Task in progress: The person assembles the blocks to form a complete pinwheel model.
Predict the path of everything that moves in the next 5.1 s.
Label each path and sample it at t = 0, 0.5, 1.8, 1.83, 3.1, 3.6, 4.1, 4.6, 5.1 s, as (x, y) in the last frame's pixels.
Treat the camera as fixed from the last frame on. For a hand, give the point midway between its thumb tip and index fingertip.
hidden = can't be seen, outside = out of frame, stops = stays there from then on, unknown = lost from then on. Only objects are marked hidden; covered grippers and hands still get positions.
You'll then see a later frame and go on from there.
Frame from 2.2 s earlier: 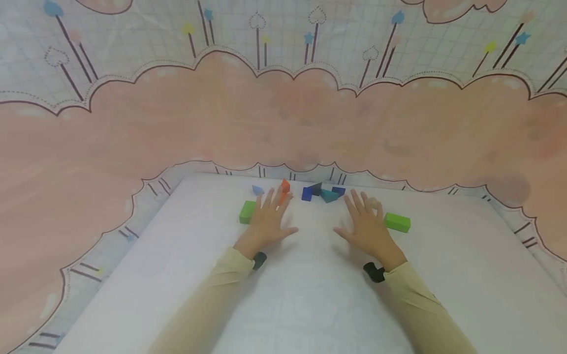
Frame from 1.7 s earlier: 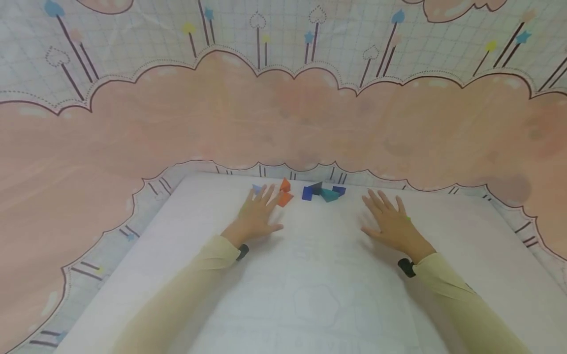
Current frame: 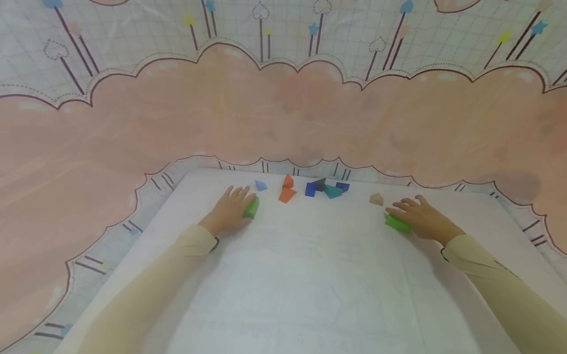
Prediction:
green rectangular block: (252, 207) (251, 208) (282, 224) (284, 224) (310, 235) (320, 239) (322, 240) stops
green rectangular block: (398, 223) (396, 225) (375, 228) (374, 228) (347, 222) (334, 221) (329, 219) stops
left hand: (248, 206) (246, 204) (278, 223) (278, 223) (303, 236) (311, 240) stops
right hand: (394, 216) (391, 218) (372, 225) (371, 225) (341, 220) (327, 220) (323, 220) stops

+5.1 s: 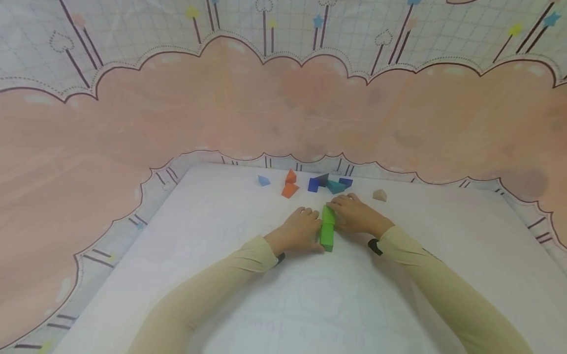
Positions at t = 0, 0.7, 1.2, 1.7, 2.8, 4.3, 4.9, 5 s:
green rectangular block: (327, 237) (327, 237) (325, 244) (325, 249) (323, 254) stops
green rectangular block: (329, 215) (327, 215) (326, 221) (325, 226) stops
left hand: (317, 237) (317, 238) (315, 244) (314, 250) (311, 248) (318, 252) stops
right hand: (325, 214) (322, 215) (320, 221) (320, 225) (329, 225) (380, 195) stops

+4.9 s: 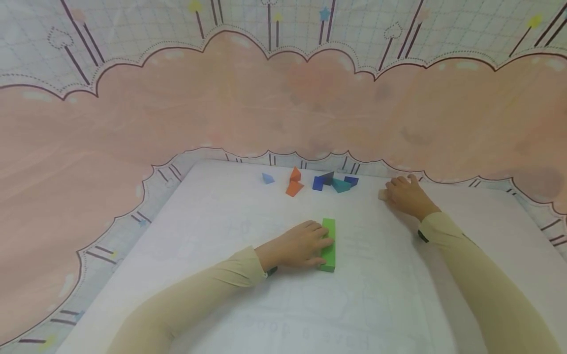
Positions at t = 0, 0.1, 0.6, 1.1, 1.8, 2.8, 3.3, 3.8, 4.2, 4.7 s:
beige triangular block: (383, 195) (383, 195) (384, 198) (382, 200) (362, 206) (338, 213) (330, 212) (327, 213) stops
right hand: (383, 193) (382, 194) (382, 196) (382, 198) (362, 203) (338, 212) (329, 212) (324, 216) stops

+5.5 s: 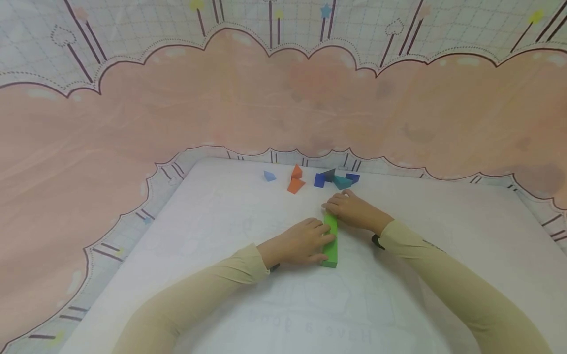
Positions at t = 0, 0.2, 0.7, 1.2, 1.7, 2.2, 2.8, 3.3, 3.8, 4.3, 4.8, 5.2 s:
teal triangular block: (343, 183) (343, 183) (343, 183) (340, 182) (339, 183) (338, 189) (339, 202) (338, 209) stops
right hand: (322, 212) (324, 208) (342, 188) (338, 183) (335, 183) (333, 190) (335, 205) (335, 211) stops

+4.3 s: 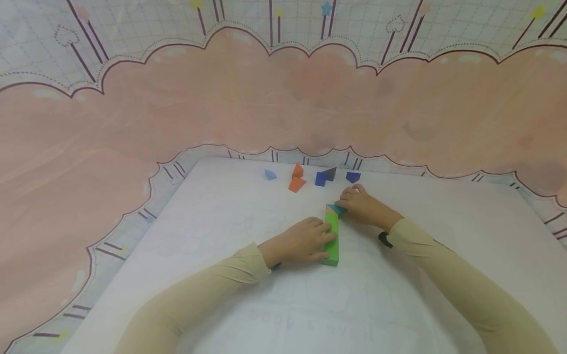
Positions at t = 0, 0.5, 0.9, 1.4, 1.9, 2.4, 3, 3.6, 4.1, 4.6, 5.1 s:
dark blue triangular block: (353, 177) (353, 177) (353, 177) (353, 177) (353, 177) (352, 177) (351, 178) (348, 185) (342, 194) (335, 199) (333, 201)
right hand: (335, 209) (335, 210) (335, 210) (335, 211) (350, 183) (350, 176) (347, 178) (343, 186) (338, 197) (332, 201) (330, 202)

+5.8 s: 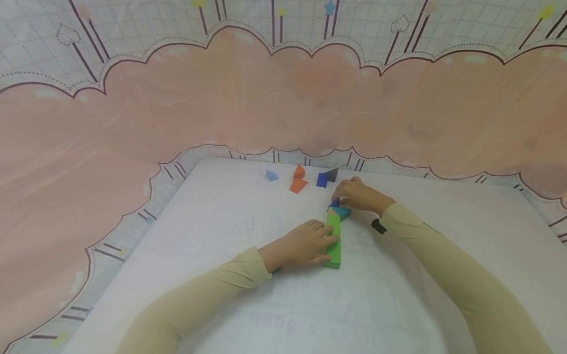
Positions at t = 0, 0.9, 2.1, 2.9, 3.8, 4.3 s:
dark gray triangular block: (332, 175) (332, 175) (332, 175) (333, 176) (340, 183) (337, 192)
right hand: (330, 205) (331, 205) (330, 177) (330, 176) (333, 182) (329, 191)

